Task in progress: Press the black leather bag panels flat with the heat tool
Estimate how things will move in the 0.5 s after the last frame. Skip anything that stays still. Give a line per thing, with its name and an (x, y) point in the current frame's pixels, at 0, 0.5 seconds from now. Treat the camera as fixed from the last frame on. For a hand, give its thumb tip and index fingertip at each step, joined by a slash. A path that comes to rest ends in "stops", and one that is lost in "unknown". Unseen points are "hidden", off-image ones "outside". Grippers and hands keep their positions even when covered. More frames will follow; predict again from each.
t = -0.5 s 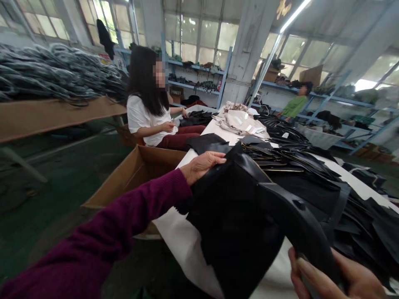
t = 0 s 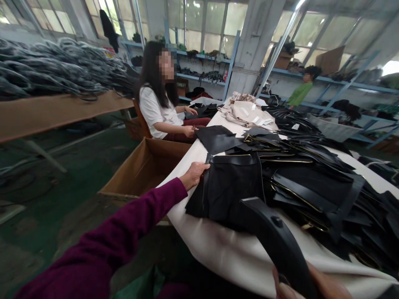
black zippered leather bag panel: (232, 189) (240, 191)
left hand: (212, 168)/(210, 169) (217, 187)/(213, 192)

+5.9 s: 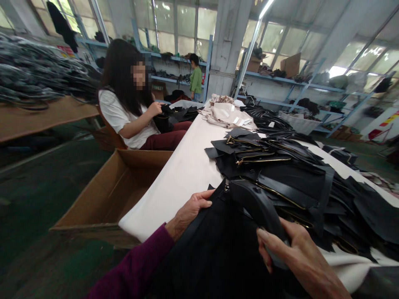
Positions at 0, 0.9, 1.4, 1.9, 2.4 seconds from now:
black curved heat tool: (264, 213) hidden hidden (308, 289) outside
black zippered leather bag panel: (215, 249) (230, 253) (234, 264) (230, 278) (222, 298)
left hand: (214, 207)/(224, 191) (222, 196)/(225, 191) (260, 220)/(249, 216) (259, 230)/(244, 226) (250, 237)/(236, 236)

